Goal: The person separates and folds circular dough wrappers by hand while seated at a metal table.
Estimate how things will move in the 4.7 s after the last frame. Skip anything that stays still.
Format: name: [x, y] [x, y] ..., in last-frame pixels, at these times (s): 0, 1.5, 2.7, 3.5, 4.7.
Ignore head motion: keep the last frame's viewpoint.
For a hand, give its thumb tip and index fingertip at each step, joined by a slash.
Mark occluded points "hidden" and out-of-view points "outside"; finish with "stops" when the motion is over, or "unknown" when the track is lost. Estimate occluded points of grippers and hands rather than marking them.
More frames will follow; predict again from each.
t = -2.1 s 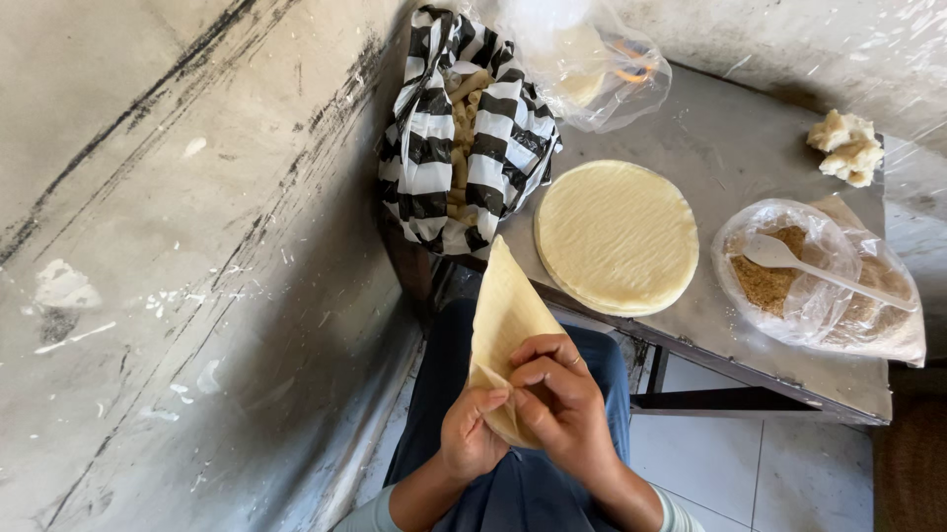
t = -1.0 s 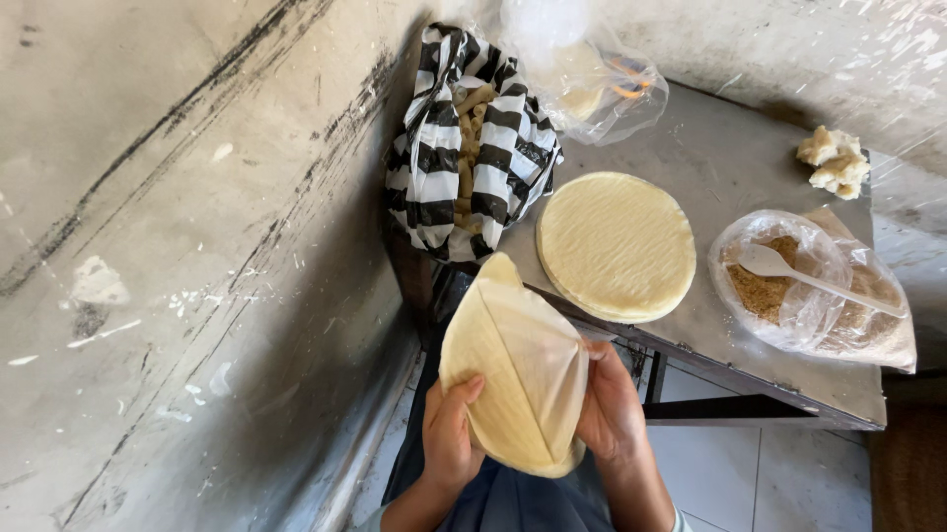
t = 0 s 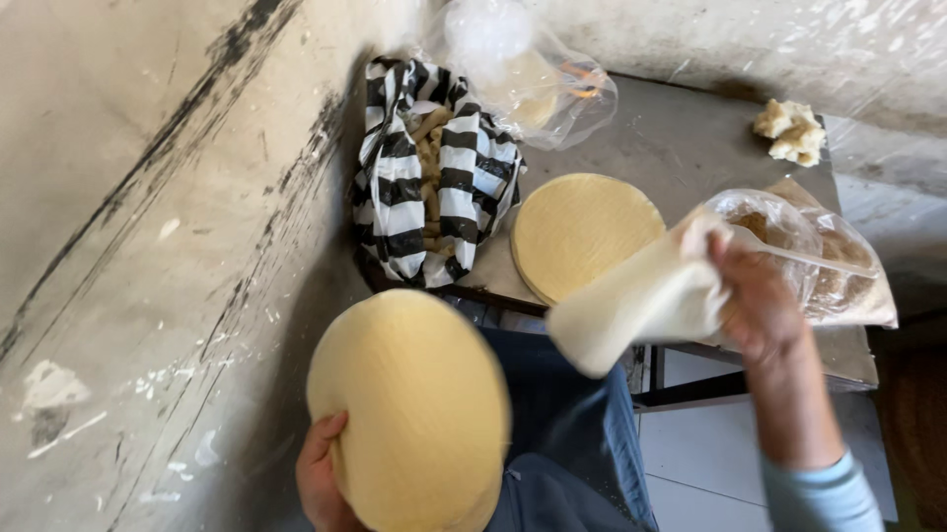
small bundle of round dough wrappers: [410, 411] [447, 387] [488, 350] [463, 382] [419, 416]
thin round dough wrapper: [639, 300] [575, 252] stops
thin round dough wrapper: hidden hidden hidden [516, 378] [627, 195]
left hand: [340, 421]/[383, 383] [408, 408]/[427, 381] [490, 404]/[484, 352] [446, 392]/[469, 388] [347, 407]/[382, 394]
right hand: [716, 240]/[687, 239] [514, 401]/[513, 372] [515, 379]/[511, 386] [541, 343]/[518, 343] [597, 255]/[574, 227]

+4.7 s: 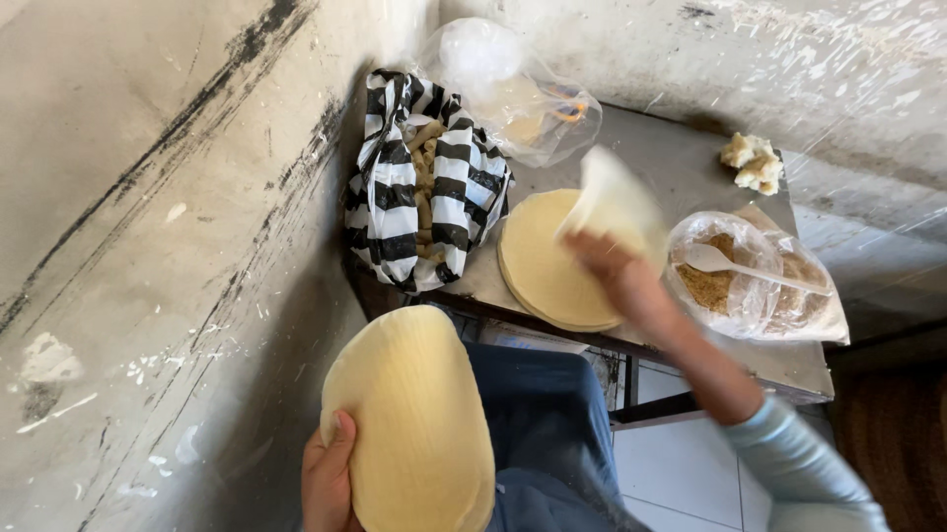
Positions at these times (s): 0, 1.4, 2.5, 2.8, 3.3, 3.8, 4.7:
small bundle of round dough wrappers: [410, 421] [421, 424] [447, 417] [448, 420] [474, 412] [463, 352] [471, 361]
thin round dough wrapper: [614, 210] [574, 261] stops
left hand: [339, 412]/[373, 399] [364, 407]/[398, 398] [385, 424]/[423, 405] [368, 437]/[397, 413] [356, 435]/[391, 370] [420, 415]/[487, 378] [466, 427]/[499, 406]
right hand: [585, 266]/[564, 239] [586, 218]/[590, 203] [495, 402]/[533, 328] [526, 380]/[501, 337] [545, 361]/[545, 272] [472, 502]/[482, 452] [479, 490]/[488, 450]

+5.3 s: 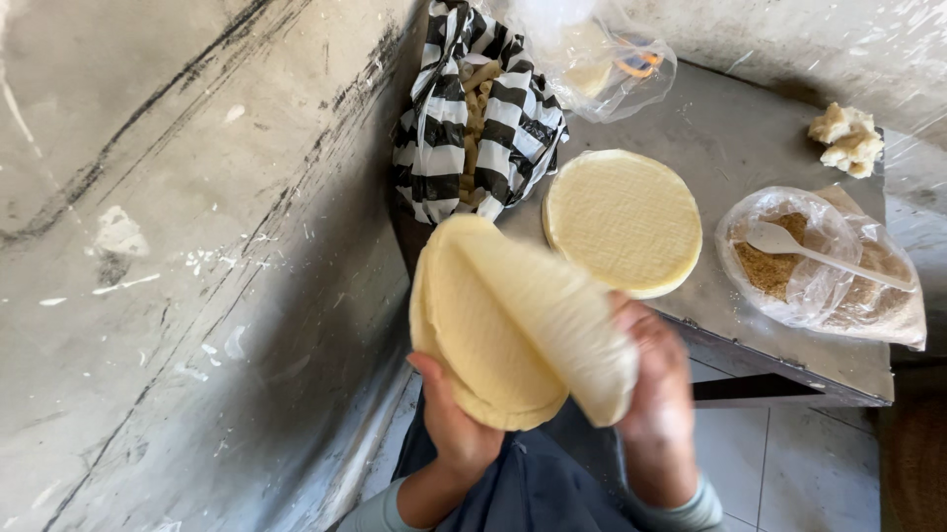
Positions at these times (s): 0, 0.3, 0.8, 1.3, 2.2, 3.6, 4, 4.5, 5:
small bundle of round dough wrappers: [476, 332] [490, 349] [495, 326] [501, 340] [500, 329] [500, 351] stops
thin round dough wrapper: [559, 318] [669, 210] [624, 222] stops
left hand: [415, 363]/[462, 317] [382, 362]/[449, 323] [471, 387]/[482, 361] [501, 388]/[487, 353] [510, 371]/[443, 317] [494, 368]/[414, 317] [495, 373]/[425, 325] [498, 378]/[422, 336] [497, 376]/[435, 334]
right hand: [634, 324]/[620, 319] [730, 167]/[709, 160] [497, 379]/[511, 370] [530, 371]/[530, 365] [527, 358]/[522, 352] [547, 334]/[538, 331] [538, 335]/[538, 332] [542, 339]/[550, 343] [535, 333]/[535, 331]

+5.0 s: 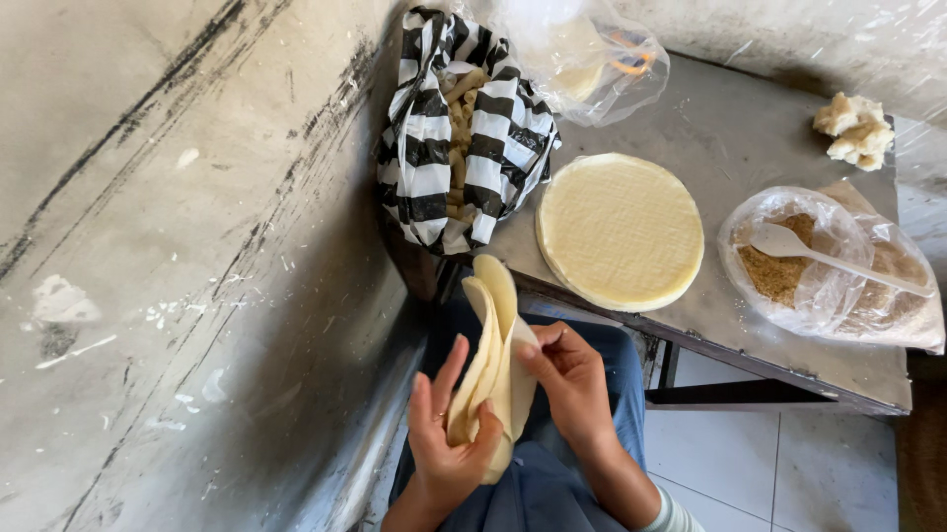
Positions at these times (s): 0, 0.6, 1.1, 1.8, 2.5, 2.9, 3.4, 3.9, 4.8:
small bundle of round dough wrappers: [491, 369] [465, 352] [455, 358] [444, 373] [441, 391] [410, 380] [411, 387] [422, 392] [438, 389]
thin round dough wrapper: hidden hidden hidden hidden [493, 372] [468, 370] [624, 366] [715, 94] [626, 222]
left hand: [488, 399]/[416, 365] [442, 382]/[454, 368] [432, 395]/[440, 372] [397, 386]/[435, 361] [397, 401]/[428, 381] [360, 392]/[392, 363] [310, 383]/[362, 354] [346, 394]/[391, 367] [377, 379]/[416, 362]
right hand: [529, 347]/[529, 345] [470, 393]/[479, 388] [508, 375]/[511, 339] [474, 400]/[467, 389] [539, 350]/[510, 334] [508, 349]/[484, 349] [732, 339]/[719, 329] [730, 200]/[693, 171] [605, 285]/[597, 251]

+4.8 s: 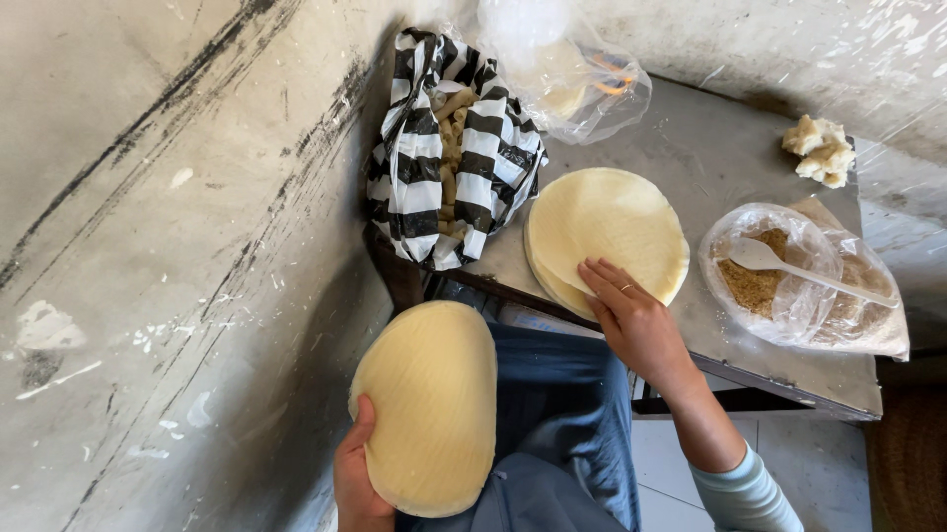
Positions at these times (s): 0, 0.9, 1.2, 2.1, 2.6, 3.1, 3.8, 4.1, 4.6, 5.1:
small bundle of round dough wrappers: [426, 408] [462, 395] [503, 409] [489, 333] [498, 343] stops
left hand: [364, 400]/[403, 381] [355, 437]/[417, 394] [435, 399]/[478, 401] [473, 412]/[479, 352] [466, 409]/[496, 388] [472, 410]/[473, 352] [518, 437]/[472, 346] [466, 416]/[477, 367] [474, 417]/[472, 357] [468, 419]/[468, 358]
right hand: [589, 300]/[580, 267] [528, 359]/[539, 306] [536, 357]/[521, 314] [487, 415]/[499, 398] [496, 401]/[502, 395] [487, 411]/[496, 397] [487, 399]/[491, 401] [481, 394]/[489, 396] [491, 408]/[492, 400] [490, 411]/[492, 401]

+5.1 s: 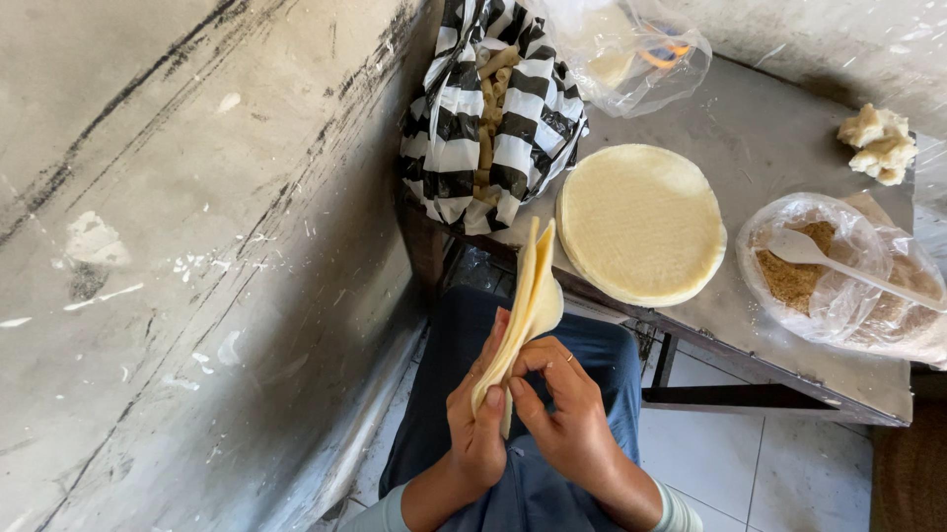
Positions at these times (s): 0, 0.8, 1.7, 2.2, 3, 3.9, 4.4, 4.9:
small bundle of round dough wrappers: [527, 313] [524, 314] [491, 357] [483, 384] [498, 368] [512, 358] [501, 350] [512, 353]
left hand: [492, 387]/[496, 327] [496, 389]/[500, 329] [465, 367]/[461, 363] [480, 382]/[449, 364] [485, 379]/[451, 361] [518, 397]/[504, 354] [489, 375]/[486, 325] [477, 360]/[496, 348]
right hand: [514, 382]/[517, 372] [513, 385]/[513, 374] [501, 366]/[509, 359] [512, 374]/[510, 362] [550, 340]/[534, 343] [532, 354]/[523, 341] [508, 367]/[506, 358] [504, 369]/[501, 362]

